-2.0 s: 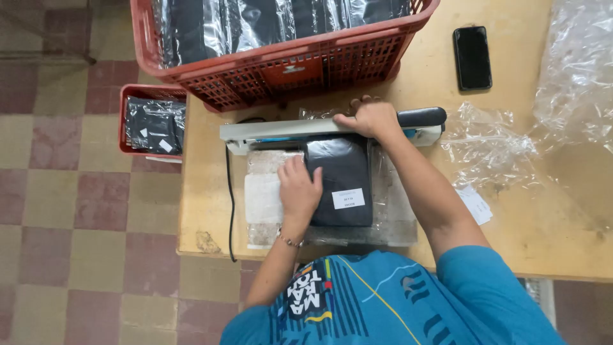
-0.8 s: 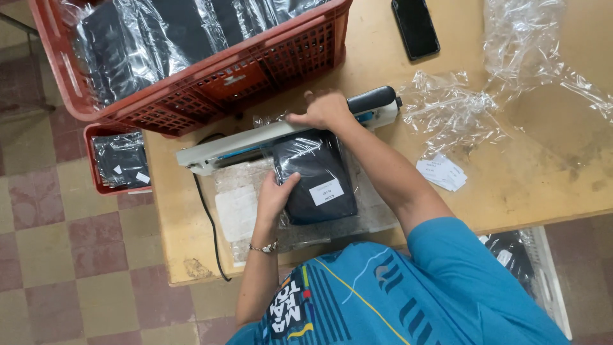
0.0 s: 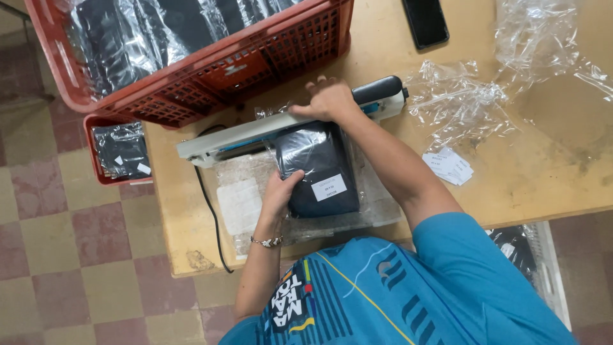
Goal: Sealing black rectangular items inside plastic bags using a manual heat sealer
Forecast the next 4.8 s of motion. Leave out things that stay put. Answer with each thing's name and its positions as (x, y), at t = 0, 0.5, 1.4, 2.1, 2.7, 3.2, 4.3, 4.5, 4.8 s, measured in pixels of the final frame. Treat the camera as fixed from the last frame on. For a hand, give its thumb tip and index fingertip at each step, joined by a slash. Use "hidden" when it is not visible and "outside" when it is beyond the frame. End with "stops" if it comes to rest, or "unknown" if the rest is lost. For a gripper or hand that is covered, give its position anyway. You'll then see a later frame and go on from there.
black item in clear plastic bag: (317, 171) (313, 174) (300, 182) (300, 181) (296, 181) (252, 210) (535, 298) (536, 303) (491, 256)
white heat sealer with black-handled lever: (291, 119) (294, 117) (292, 116) (292, 115) (292, 115) (296, 114) (304, 98) stops
left hand: (305, 170)/(300, 167) (305, 169)/(305, 165) (298, 171)/(294, 164) (299, 166)/(293, 156) (300, 164)/(292, 163) (249, 204)/(241, 190) (391, 238)/(391, 242) (392, 236)/(390, 240) (378, 237)/(377, 239)
right hand: (290, 111)/(312, 93) (291, 109)/(312, 91) (291, 109)/(311, 89) (290, 109)/(311, 89) (292, 109)/(309, 87) (294, 109)/(312, 89) (512, 306)/(523, 306) (522, 299)/(529, 303) (491, 247)/(500, 245)

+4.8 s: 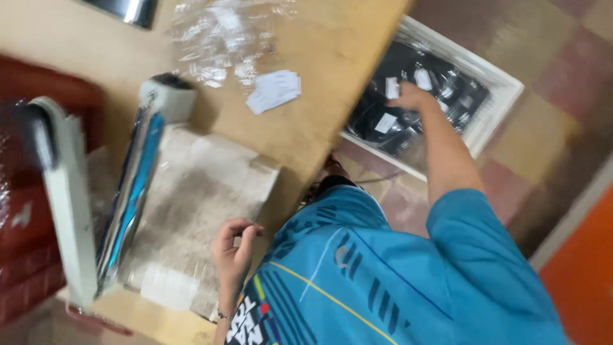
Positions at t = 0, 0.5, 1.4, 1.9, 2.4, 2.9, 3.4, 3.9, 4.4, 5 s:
black item in clear plastic bag: hidden hidden outside (65, 202) (198, 248) (224, 219) (197, 260) (209, 251) (212, 239) (215, 230)
small white paper label: hidden hidden hidden (262, 87) (266, 84) (262, 89) (127, 218) (220, 268) (232, 261) (235, 252)
clear plastic offcut strip: hidden hidden hidden hidden hidden hidden hidden hidden (148, 163) outside
left hand: (249, 228)/(251, 230) outside outside unknown
right hand: (391, 102)/(398, 91) (260, 166)/(269, 168) (275, 108)/(273, 99) (270, 94)/(260, 74) (275, 90)/(273, 76) (267, 95)/(264, 88) (114, 209)/(114, 210) (174, 233)/(180, 228) (145, 201)/(142, 201) outside

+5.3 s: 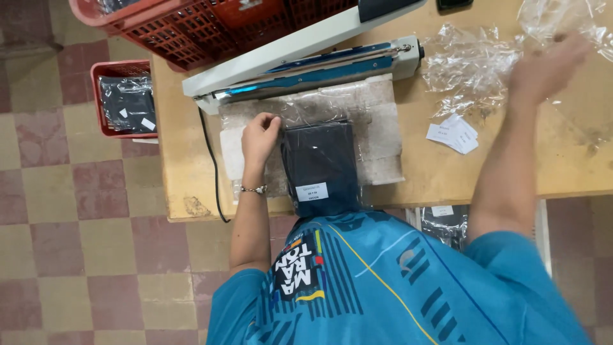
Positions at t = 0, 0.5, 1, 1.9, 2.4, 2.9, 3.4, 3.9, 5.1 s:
black item in clear plastic bag: (321, 166) (313, 180) (300, 233) (314, 136) (312, 129) (312, 126) (309, 128) (307, 127) (313, 129)
white heat sealer with black-handled lever: (305, 43) (305, 43) (305, 43) (305, 43) (305, 43) (304, 45) (299, 64) (296, 64) (292, 70)
small white paper label: (311, 192) (303, 206) (303, 185) (303, 157) (301, 149) (301, 145) (299, 145) (299, 145) (306, 144)
left hand: (277, 119)/(279, 121) (255, 143)/(265, 149) (224, 242)/(228, 237) (268, 98)/(258, 100) (264, 93)/(257, 100) (262, 91)/(256, 97) (265, 96)/(256, 100) (271, 122)/(269, 127) (281, 119)/(281, 126)
right hand: (531, 59)/(540, 50) (349, 112)/(351, 113) (399, 226)/(389, 220) (350, 50)/(356, 59) (355, 54)/(365, 55) (277, 39)/(304, 30) (290, 57)/(316, 55) (287, 60)/(313, 53) (285, 61)/(310, 43)

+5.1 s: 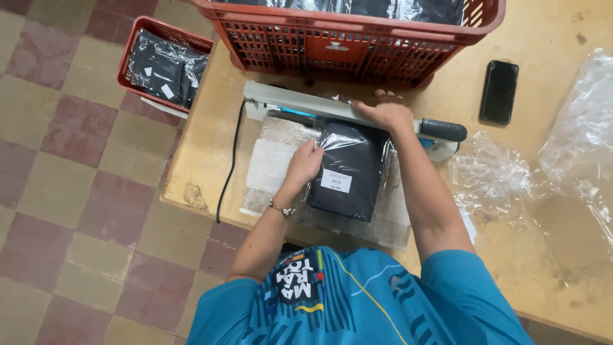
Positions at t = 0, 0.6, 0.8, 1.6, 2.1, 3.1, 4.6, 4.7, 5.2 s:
black item in clear plastic bag: (349, 171) (348, 171) (347, 170) (344, 169) (325, 171) (418, 281) hidden hidden hidden
white heat sealer with black-handled lever: (352, 112) (351, 111) (352, 110) (349, 110) (351, 112) (376, 101) stops
small white paper label: (336, 181) (338, 182) (337, 180) (333, 180) (309, 182) (386, 291) hidden hidden hidden
left hand: (324, 150)/(319, 155) (350, 154)/(341, 153) (350, 154)/(341, 152) (340, 154)/(330, 152) (317, 158)/(313, 151) (385, 245)/(396, 228) outside outside outside
right hand: (352, 103)/(374, 96) (351, 103)/(373, 93) (349, 103)/(373, 93) (349, 103)/(371, 95) (349, 105)/(371, 97) (416, 311)/(424, 306) (492, 269)/(494, 278) (492, 269)/(494, 278) (473, 269)/(479, 268)

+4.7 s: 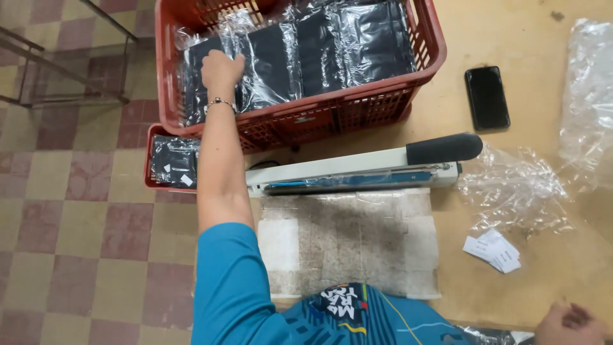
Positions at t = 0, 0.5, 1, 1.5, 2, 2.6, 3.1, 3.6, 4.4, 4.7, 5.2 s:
black item in clear plastic bag: (211, 79) (211, 71) (202, 297) (341, 274) (355, 271) (362, 296) (358, 298) (359, 286) (358, 289) (358, 284) (361, 282)
small white paper label: hidden hidden (486, 246) (492, 259) (419, 236) (367, 236) (364, 239) (351, 220) (356, 272) (355, 267) (357, 264)
clear plastic offcut strip: (335, 180) (335, 180) (335, 180) (335, 180) (335, 180) (335, 180) (335, 180) (335, 180) (335, 180) (367, 177) (517, 193)
left hand: (240, 54)/(218, 59) (203, 19)/(205, 24) (182, 295)/(180, 295) (381, 270)/(379, 265) (334, 221)/(327, 211) (353, 246)/(352, 248) (349, 250)/(343, 243) (330, 235)/(332, 230) (336, 234)/(341, 232) (331, 229)/(333, 226) (335, 232)/(335, 225)
right hand: (562, 298)/(568, 308) (534, 308)/(541, 307) (483, 252)/(498, 243) (503, 263)/(507, 260) (435, 235)/(432, 229) (363, 243)/(364, 239) (365, 220)/(359, 225) (357, 203)/(350, 207) (350, 234)/(349, 229) (376, 177)/(381, 174) (528, 189)/(530, 194)

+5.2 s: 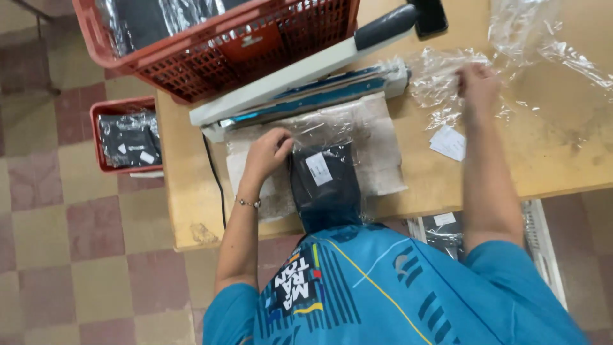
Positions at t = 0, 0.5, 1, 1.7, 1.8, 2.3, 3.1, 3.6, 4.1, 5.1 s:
black item in clear plastic bag: (326, 184) (323, 184) (325, 187) (324, 182) (323, 182) (320, 229) (318, 169) (307, 147) (307, 144) (307, 139)
small white paper label: (319, 169) (318, 168) (319, 176) (325, 197) (324, 197) (321, 189) (317, 176) (302, 150) (303, 149) (303, 143)
left hand: (293, 142)/(292, 137) (301, 138)/(296, 137) (310, 145)/(306, 142) (285, 143)/(280, 143) (280, 139)/(277, 137) (261, 250)/(253, 258) (272, 128)/(268, 132) (258, 105)/(256, 110) (262, 110)/(256, 114) (265, 109)/(257, 111)
right hand: (459, 69)/(461, 73) (451, 61)/(461, 53) (317, 150)/(303, 130) (345, 129)/(350, 125) (346, 126)/(346, 122) (393, 202)/(399, 200) (342, 90)/(344, 89) (338, 70)/(342, 72) (340, 71)/(351, 75) (288, 70)/(309, 64)

